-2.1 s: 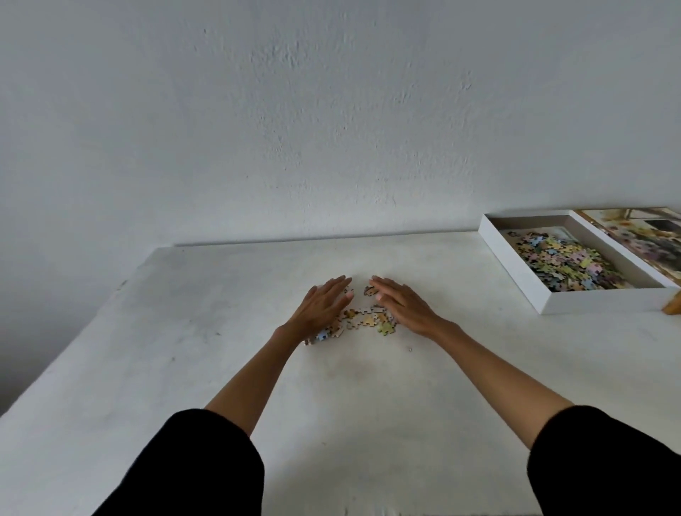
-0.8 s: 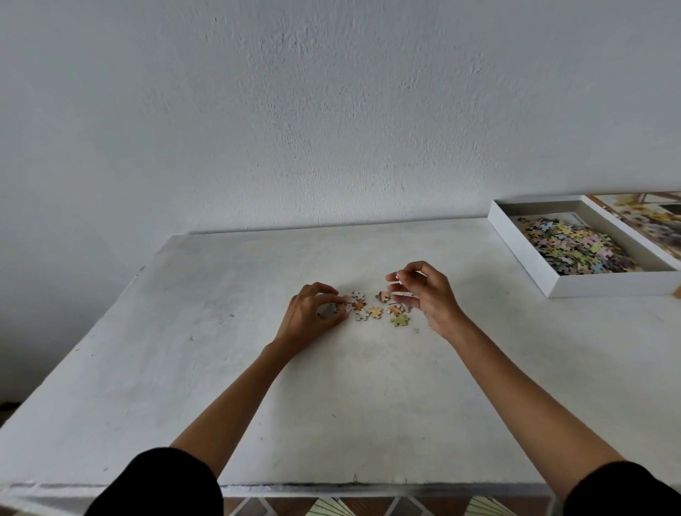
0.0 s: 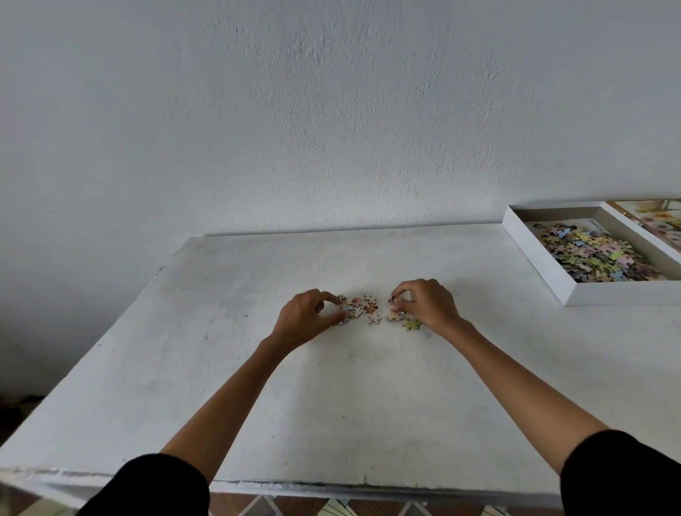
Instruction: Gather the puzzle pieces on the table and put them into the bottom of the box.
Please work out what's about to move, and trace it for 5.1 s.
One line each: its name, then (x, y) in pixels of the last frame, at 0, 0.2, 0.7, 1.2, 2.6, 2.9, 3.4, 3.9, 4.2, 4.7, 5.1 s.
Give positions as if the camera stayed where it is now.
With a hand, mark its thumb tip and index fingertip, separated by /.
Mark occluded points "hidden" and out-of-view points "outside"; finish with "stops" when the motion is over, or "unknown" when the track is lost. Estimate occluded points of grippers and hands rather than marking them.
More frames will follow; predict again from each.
left hand: (346, 308)/(339, 305) (348, 321)/(338, 309) (329, 291)/(338, 300) (347, 301)/(348, 295) (354, 306)/(350, 304) (356, 317)/(350, 309) (336, 294)/(335, 296) (350, 290)/(351, 285) (350, 304)/(350, 294) (345, 292)/(341, 296) (351, 303)/(349, 302)
right hand: (387, 304)/(394, 294) (385, 284)/(390, 286) (412, 281)/(402, 291) (367, 320)/(375, 307) (385, 321)/(395, 313) (397, 281)/(397, 280) (402, 302)/(408, 294) (395, 311)/(405, 306) (401, 301)/(405, 300) stops

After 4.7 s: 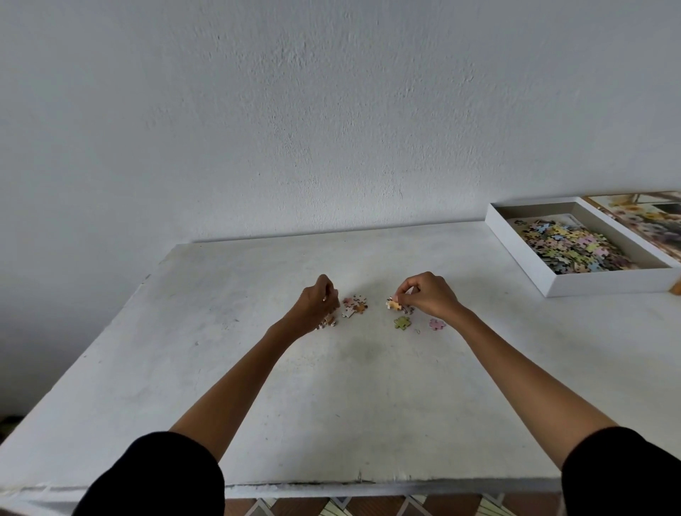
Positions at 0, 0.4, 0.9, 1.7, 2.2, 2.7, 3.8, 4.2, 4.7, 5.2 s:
loose puzzle pieces: (356, 307) (356, 307) (356, 308) (354, 308) (358, 306) (337, 311) (337, 312) (332, 313) stops
left hand: (334, 292)/(330, 296) (341, 303)/(338, 302) (341, 315)/(334, 309) (334, 289)/(339, 294) (351, 311)/(345, 303) (318, 279)/(320, 287) (333, 300)/(326, 292) (319, 285)/(314, 287) (332, 293)/(328, 303) (331, 309)/(333, 299)
right hand: (393, 297)/(396, 298) (391, 300)/(395, 297) (400, 273)/(395, 279) (387, 304)/(393, 300) (403, 271)/(394, 278) (359, 306)/(362, 297) (359, 295)/(358, 284) (357, 298)/(363, 290) (384, 263)/(367, 261) (347, 302)/(353, 295)

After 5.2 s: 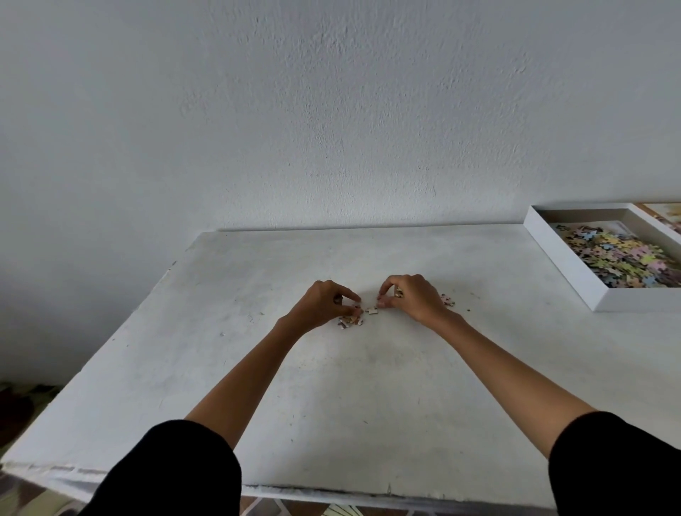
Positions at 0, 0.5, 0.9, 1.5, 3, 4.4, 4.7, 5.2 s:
loose puzzle pieces: (358, 316) (358, 318) (356, 320) (352, 322) (365, 317) (457, 310) (513, 323) (448, 303)
left hand: (360, 308)/(361, 298) (358, 311)/(357, 305) (359, 315)/(352, 308) (345, 297)/(354, 297) (342, 324)/(332, 319) (450, 332)/(448, 315) (444, 320)/(444, 318) (396, 268)/(402, 280)
right hand: (376, 303)/(382, 295) (380, 306)/(382, 294) (390, 280)/(396, 288) (367, 316)/(369, 304) (363, 314)/(362, 317) (483, 309)/(477, 320) (513, 293)/(508, 303) (437, 320)/(446, 308)

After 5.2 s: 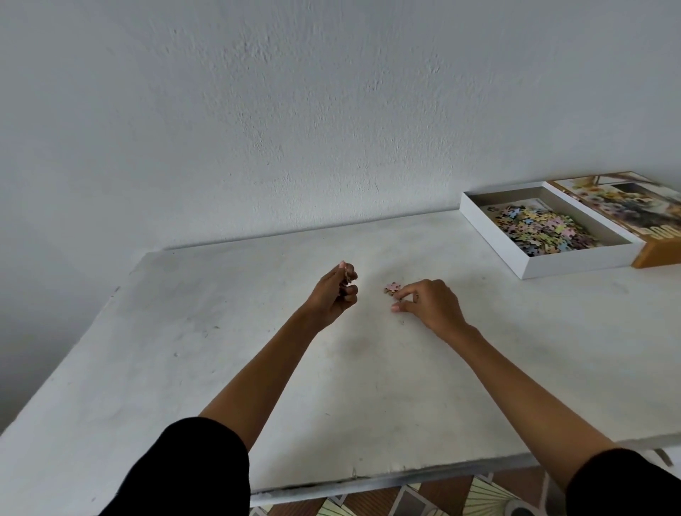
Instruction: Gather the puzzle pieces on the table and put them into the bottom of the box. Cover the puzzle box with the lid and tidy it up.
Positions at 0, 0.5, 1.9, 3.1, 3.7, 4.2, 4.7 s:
loose puzzle pieces: (396, 290) (394, 289) (387, 287) (409, 278) (517, 219) (538, 213) hidden
left hand: (344, 263)/(350, 275) (366, 264)/(371, 280) (365, 260)/(357, 276) (423, 280)/(419, 285) (530, 217)/(521, 225) (550, 214)/(533, 208) (534, 230)/(519, 227)
right hand: (389, 307)/(396, 295) (405, 274)/(412, 281) (393, 279)/(398, 277) (450, 261)/(437, 273) (545, 208)/(537, 224) (551, 206)/(543, 209) (566, 230)/(559, 222)

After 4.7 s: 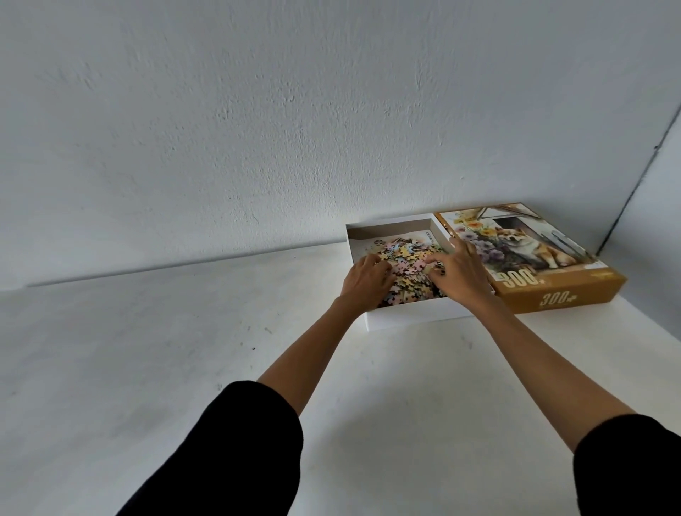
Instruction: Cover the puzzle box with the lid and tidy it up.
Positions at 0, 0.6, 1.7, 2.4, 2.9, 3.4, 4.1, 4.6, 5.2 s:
white puzzle box bottom: (411, 272) (344, 293) (208, 365) stops
orange puzzle box lid with dog picture: (527, 252) (527, 252) (527, 252) (527, 252) (527, 252) (527, 252) (527, 252) (527, 252) (511, 252)
left hand: (394, 272)/(387, 266) (295, 284)/(300, 275) (191, 388)/(190, 343) (187, 348)/(185, 318) (184, 337)/(196, 307) (199, 371)/(204, 339) (194, 325)/(202, 314) (354, 275)/(358, 265) (515, 264)/(505, 256)
right hand: (430, 271)/(427, 261) (391, 282)/(379, 264) (211, 391)/(209, 337) (223, 327)/(223, 307) (241, 324)/(223, 293) (204, 408)/(211, 349) (231, 324)/(230, 305) (391, 280)/(390, 263) (549, 272)/(549, 256)

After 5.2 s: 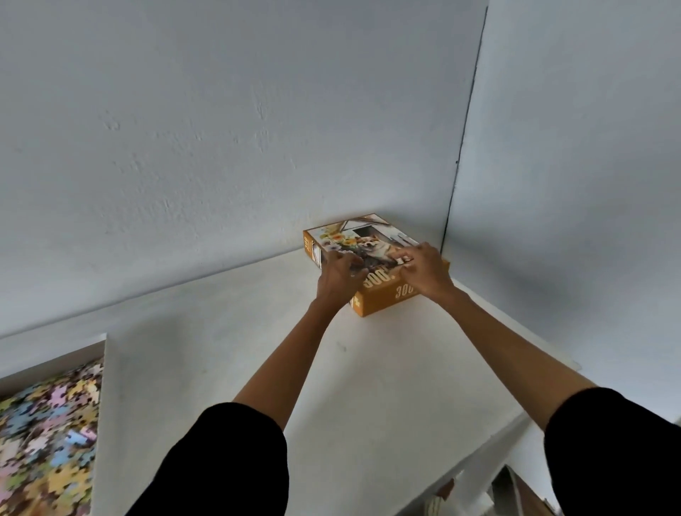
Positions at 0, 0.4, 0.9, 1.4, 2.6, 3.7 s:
orange puzzle box lid with dog picture: (371, 256) (372, 259) (320, 251) (99, 321) (27, 449) (52, 367)
left hand: (369, 267)/(361, 261) (370, 268)/(359, 257) (290, 255)/(281, 244) outside/(2, 328) outside outside
right hand: (395, 268)/(394, 255) (399, 258)/(402, 247) (339, 247)/(343, 226) (90, 325)/(113, 288) outside/(24, 424) (21, 392)/(41, 363)

